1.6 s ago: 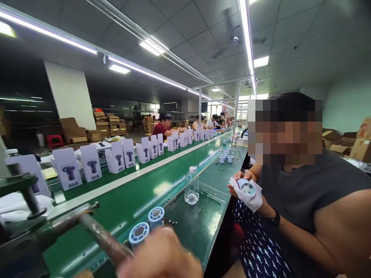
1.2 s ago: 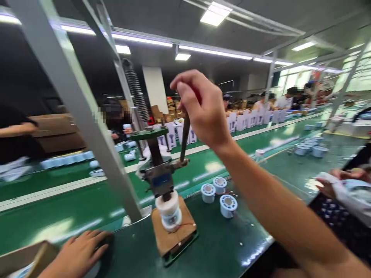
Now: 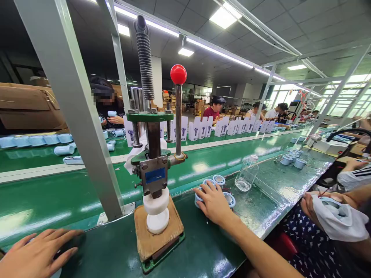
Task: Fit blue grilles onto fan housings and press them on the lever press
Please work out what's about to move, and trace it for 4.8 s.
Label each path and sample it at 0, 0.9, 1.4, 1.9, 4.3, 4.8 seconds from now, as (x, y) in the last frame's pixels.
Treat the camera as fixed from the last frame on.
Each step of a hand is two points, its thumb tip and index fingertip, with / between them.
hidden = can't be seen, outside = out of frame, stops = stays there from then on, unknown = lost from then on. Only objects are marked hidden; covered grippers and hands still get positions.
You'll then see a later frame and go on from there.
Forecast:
blue fan housing: (202, 195) hidden hidden (218, 204) stops
blue fan housing: hidden outside outside outside (150, 232) (154, 232)
round blue grille: hidden hidden hidden outside (149, 223) (154, 226)
right hand: (197, 201)/(192, 191) outside outside outside unknown

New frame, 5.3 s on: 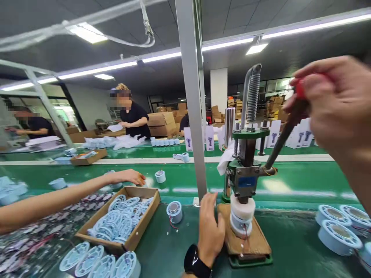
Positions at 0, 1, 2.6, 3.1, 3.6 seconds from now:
blue fan housing: (241, 222) (254, 216) (313, 228) stops
blue fan housing: (174, 212) (174, 212) outside outside hidden
round blue grille: (241, 216) (254, 211) (316, 224) stops
left hand: (214, 215)/(214, 194) (138, 192)/(133, 191) outside/(219, 242) unknown

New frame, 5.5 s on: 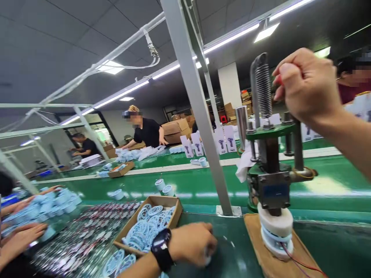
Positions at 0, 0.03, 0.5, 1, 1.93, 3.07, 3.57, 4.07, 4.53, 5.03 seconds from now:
blue fan housing: (277, 239) (277, 239) (273, 237) (326, 230) (357, 240) stops
blue fan housing: (206, 255) (210, 264) (228, 243) (228, 243) outside outside outside outside outside (252, 238)
round blue grille: (277, 232) (277, 232) (273, 231) (325, 223) (358, 234) stops
round blue grille: hidden hidden hidden (162, 198) outside outside outside outside outside (253, 234)
left hand: (202, 259)/(205, 256) (208, 268)/(209, 265) (167, 207)/(165, 203) (173, 189)/(168, 196) outside/(224, 262) outside/(233, 252) outside/(256, 258) outside outside/(266, 277) (266, 254)/(250, 224)
right hand: (281, 65)/(266, 77) (283, 67)/(268, 74) (269, 238)/(283, 208) (325, 230)/(306, 211) outside outside outside outside/(279, 277) outside/(274, 275) (327, 97)/(326, 58)

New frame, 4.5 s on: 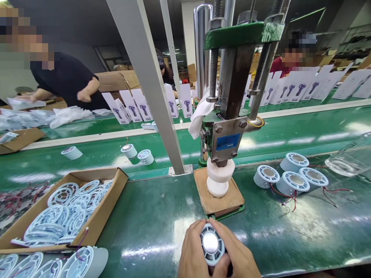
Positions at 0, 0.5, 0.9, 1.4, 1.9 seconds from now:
press lever with red knob: (265, 54) (265, 54) (257, 41) (258, 54) (259, 68)
blue fan housing: (211, 246) (197, 198) (216, 180) (216, 191) (216, 191)
blue fan housing: (146, 157) (146, 157) (146, 157) (146, 157) (156, 161)
round blue grille: (211, 243) (198, 195) (217, 176) (217, 185) (217, 185)
left hand: (215, 252)/(205, 223) (208, 209)/(196, 186) (226, 185)/(215, 167) (173, 191)/(162, 171) (164, 160)/(160, 155)

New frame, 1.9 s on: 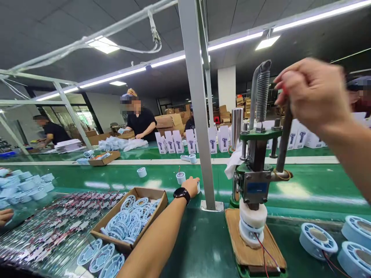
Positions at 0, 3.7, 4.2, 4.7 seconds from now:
blue fan housing: (197, 187) outside outside (235, 275)
round blue grille: hidden outside outside (236, 274)
left hand: (201, 187)/(199, 182) outside/(220, 242) unknown
right hand: (285, 75)/(274, 85) outside/(242, 268) outside/(243, 264) (293, 201)/(278, 165)

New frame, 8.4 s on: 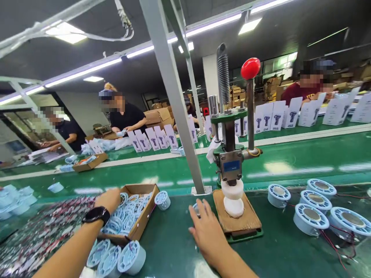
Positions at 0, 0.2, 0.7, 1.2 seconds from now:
blue fan housing: (198, 210) (208, 247) (244, 264) (246, 266)
round blue grille: hidden (132, 192) (210, 249) (213, 247)
left hand: (129, 195)/(125, 194) (131, 193)/(132, 191) (208, 256)/(210, 231) (214, 270)/(204, 220)
right hand: (196, 229)/(190, 210) (208, 259)/(196, 248) (246, 275)/(231, 255) outside/(234, 253)

